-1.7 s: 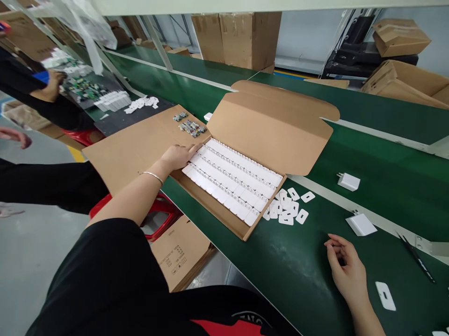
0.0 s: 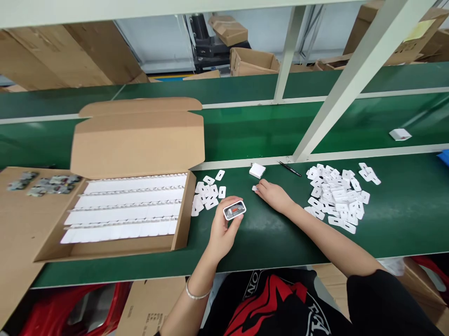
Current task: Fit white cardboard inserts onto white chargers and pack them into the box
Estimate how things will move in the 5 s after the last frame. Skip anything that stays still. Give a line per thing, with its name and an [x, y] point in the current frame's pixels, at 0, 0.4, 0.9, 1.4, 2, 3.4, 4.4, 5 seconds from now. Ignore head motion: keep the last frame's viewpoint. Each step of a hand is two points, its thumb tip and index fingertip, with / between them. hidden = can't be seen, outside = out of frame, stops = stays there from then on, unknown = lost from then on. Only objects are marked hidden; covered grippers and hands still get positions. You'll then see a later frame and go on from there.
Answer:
white charger: [234, 210] [238, 210] [238, 215] [244, 207] [234, 196] [248, 208] [248, 211] [225, 215]
white slotted insert: [255, 189] [249, 201] [240, 213] [244, 209] [241, 202] [257, 184] stops
white slotted insert: [285, 201] [285, 201] [285, 201] [285, 201] [285, 201] [248, 210] [248, 214] [227, 222]
left hand: [240, 213]/[240, 202] [236, 213]/[242, 204] [235, 214]/[245, 205] [236, 204]/[247, 203] [233, 198]/[234, 193] [244, 208]/[248, 203] [245, 209]/[254, 207] [217, 217]/[215, 203]
right hand: [256, 190]/[256, 192] [252, 196]/[246, 197] [240, 209]/[240, 201] [251, 200]/[241, 201] [250, 199]/[248, 186] [251, 207]/[251, 198] [252, 205]/[247, 208] [252, 211]/[248, 195]

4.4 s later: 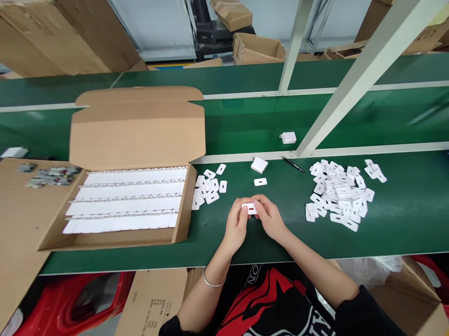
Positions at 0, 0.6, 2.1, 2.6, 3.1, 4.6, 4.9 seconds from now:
white charger: [249, 206] [223, 211] [43, 229] [51, 225] [59, 222] [63, 226] [63, 226]
white slotted insert: [249, 209] [223, 220] hidden hidden hidden hidden hidden
left hand: [247, 204]/[255, 202] [218, 212]/[216, 198] [47, 228]/[41, 220] unknown
right hand: [253, 201]/[249, 203] [253, 206]/[250, 190] [251, 199]/[251, 193] [250, 201]/[249, 195] [250, 202]/[249, 196] [248, 201]/[248, 197] [247, 202]/[246, 200]

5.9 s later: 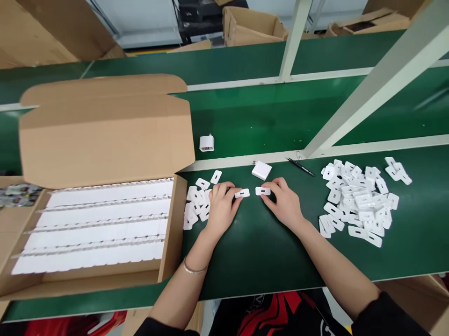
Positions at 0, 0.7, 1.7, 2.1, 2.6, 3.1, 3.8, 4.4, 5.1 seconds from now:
white slotted insert: [262, 190] [262, 191] [267, 194] [267, 194] [267, 194] [267, 194] [267, 192] [267, 192] [272, 195]
white slotted insert: [242, 193] [241, 193] hidden hidden [233, 190] stops
white charger: [206, 143] [206, 143] [206, 143] [292, 132] [247, 138] [225, 187] [241, 193] [239, 192] [256, 197]
left hand: [240, 195]/[242, 190] [238, 196]/[240, 191] [249, 170]/[250, 162] [300, 145]/[303, 137] [253, 121]/[257, 127] [222, 178]/[230, 182] [238, 183]/[251, 188] [235, 183]/[248, 188] [252, 191]/[260, 193]
right hand: [264, 193]/[262, 188] [264, 194]/[263, 188] [274, 197]/[260, 184] [275, 195]/[261, 185] [265, 201]/[261, 185] [265, 202]/[266, 188] [266, 197]/[267, 192] [266, 196]/[267, 192] [276, 192]/[260, 188]

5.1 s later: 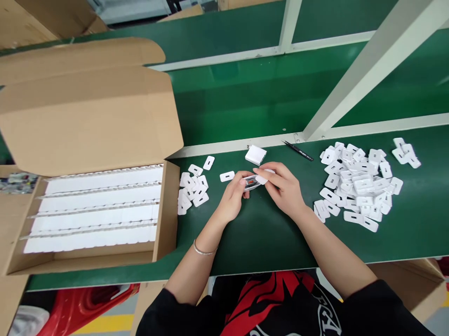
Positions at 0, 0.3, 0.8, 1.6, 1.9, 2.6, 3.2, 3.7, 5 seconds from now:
white slotted insert: [261, 178] [251, 185] [242, 181] [252, 191] [252, 190] [252, 187] [251, 190] hidden hidden
left hand: [243, 176]/[254, 178] [258, 182]/[260, 177] [247, 176]/[255, 177] [255, 189]/[260, 177] [251, 185]/[256, 172] [244, 181]/[257, 170] [246, 183]/[259, 170] [247, 179]/[252, 170] [244, 176]/[248, 169]
right hand: [269, 177]/[251, 172] [260, 183]/[243, 169] [256, 184]/[240, 169] [260, 176]/[251, 172] [256, 180]/[252, 168] [270, 175]/[251, 172] [255, 184]/[253, 171] [266, 179]/[249, 164] [316, 211]/[320, 205]

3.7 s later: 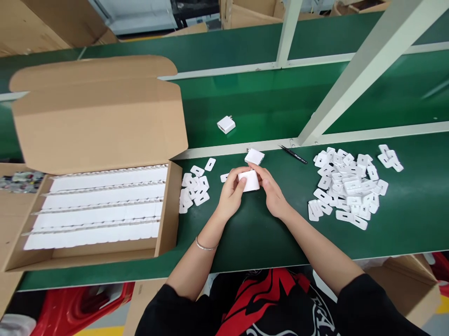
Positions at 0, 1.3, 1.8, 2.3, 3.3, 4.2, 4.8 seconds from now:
white charger: [248, 180] [248, 179] [236, 177] [246, 180] [235, 174] [254, 181] [252, 183]
white charger: [226, 124] [226, 124] [226, 124] [250, 143] [289, 174] [273, 164] [273, 164]
white slotted insert: hidden hidden [291, 198] [292, 197] [292, 197] [280, 180] [253, 181]
small bunch of white inserts: hidden [317, 210] [289, 218] stops
left hand: [246, 178]/[250, 170] [243, 176]/[247, 170] [232, 173]/[234, 170] [240, 176]/[246, 171] [231, 176]/[233, 167] [245, 177]/[257, 173] [248, 181]/[257, 175]
right hand: [264, 177]/[248, 165] [309, 210]/[313, 205] [300, 189]/[292, 186] unknown

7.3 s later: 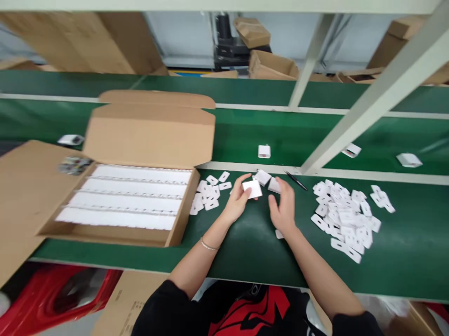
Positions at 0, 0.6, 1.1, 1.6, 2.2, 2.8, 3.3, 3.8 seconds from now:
white charger: [252, 189] [30, 220] [137, 236] [162, 237] stops
white charger: [264, 151] [264, 151] [264, 151] [304, 159] [352, 168] [266, 202] [260, 201] [258, 201]
white slotted insert: [281, 233] [281, 233] [281, 233] [281, 233] [281, 233] [281, 233] [281, 206] [258, 198]
left hand: [254, 186]/[252, 175] [54, 216]/[38, 212] [141, 238]/[153, 227] [159, 244]/[158, 226] [220, 237]/[231, 224] [265, 206]/[264, 198] [256, 205]/[260, 196] [253, 202]/[259, 195]
right hand: [271, 195]/[275, 177] [270, 189]/[277, 175] [270, 189]/[277, 175] [343, 172]/[348, 157] [339, 164]/[345, 163] [285, 243]/[283, 224] [284, 208]/[279, 205] [262, 200]/[263, 197]

